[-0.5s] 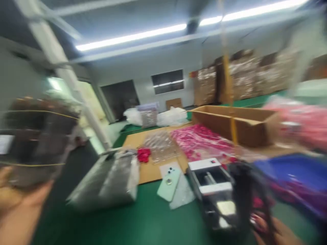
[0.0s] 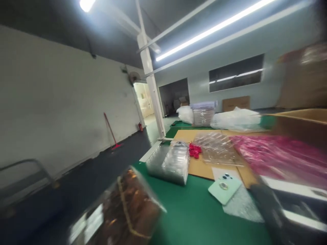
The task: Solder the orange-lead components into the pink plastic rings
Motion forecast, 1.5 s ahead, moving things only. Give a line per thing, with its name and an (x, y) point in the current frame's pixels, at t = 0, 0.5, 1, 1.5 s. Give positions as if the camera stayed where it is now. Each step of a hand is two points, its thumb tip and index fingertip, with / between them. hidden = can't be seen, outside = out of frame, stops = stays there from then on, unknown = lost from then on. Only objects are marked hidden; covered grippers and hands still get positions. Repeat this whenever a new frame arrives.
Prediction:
yellow rubber band: hidden outside outside (101, 240)

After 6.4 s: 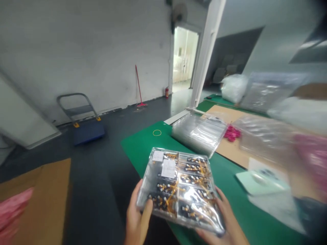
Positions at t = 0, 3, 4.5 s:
stack of clear trays filled with components: (180, 192) (152, 138) (152, 138)
clear tray lid with white labels: (180, 184) (207, 185) (203, 183)
left hand: (147, 196)/(141, 180) (179, 176)/(174, 169) (200, 218)/(206, 192)

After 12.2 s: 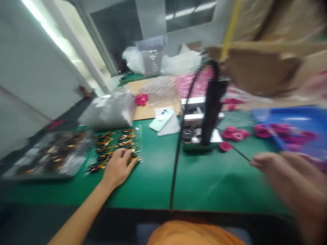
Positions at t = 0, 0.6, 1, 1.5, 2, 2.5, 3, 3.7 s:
pink plastic ring: (225, 146) (228, 147) (213, 167) (211, 169) (210, 168) (205, 173) stops
black component with orange lead: hidden hidden hidden (160, 172) (146, 145) (171, 169) (203, 173) (206, 181)
black hanging electric screwdriver: (213, 110) (213, 110) (213, 110) (213, 110) (213, 110) (213, 110) (213, 110) (217, 103)
left hand: (137, 159)/(134, 152) (138, 149)/(132, 161) (179, 161)/(174, 156) (159, 177)/(161, 174) (143, 144)/(147, 141) (177, 166)/(179, 165) (208, 173)/(209, 178) (205, 177)/(203, 176)
right hand: (268, 161)/(263, 160) (223, 149)/(224, 152) (210, 172)/(210, 165) (208, 174)/(209, 164) (207, 173)/(208, 164) (201, 176)/(201, 170) (201, 177)/(206, 178) (198, 127)/(204, 115)

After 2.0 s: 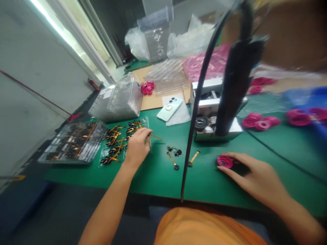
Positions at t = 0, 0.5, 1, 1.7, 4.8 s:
pink plastic ring: (225, 161) (218, 166) (221, 167) (218, 167) (210, 159)
black component with orange lead: (152, 136) (180, 161) (217, 167) (220, 175) (216, 166)
black hanging electric screwdriver: (236, 85) (236, 85) (236, 85) (244, 78) (250, 93)
left hand: (149, 135)/(153, 132) (186, 159)/(189, 157) (223, 167)/(223, 172) (218, 171)/(216, 169) (216, 165)/(212, 163)
right hand: (221, 166)/(222, 156) (213, 169)/(214, 163) (214, 170)/(219, 172) (214, 113)/(222, 98) (210, 97)/(237, 114)

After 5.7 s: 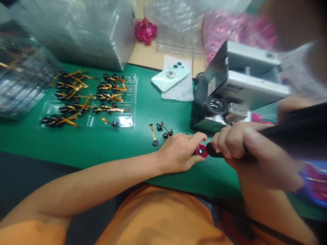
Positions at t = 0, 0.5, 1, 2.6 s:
left hand: (203, 159)/(205, 144) (204, 158)/(206, 141) (203, 161)/(207, 141) (144, 141)/(143, 137)

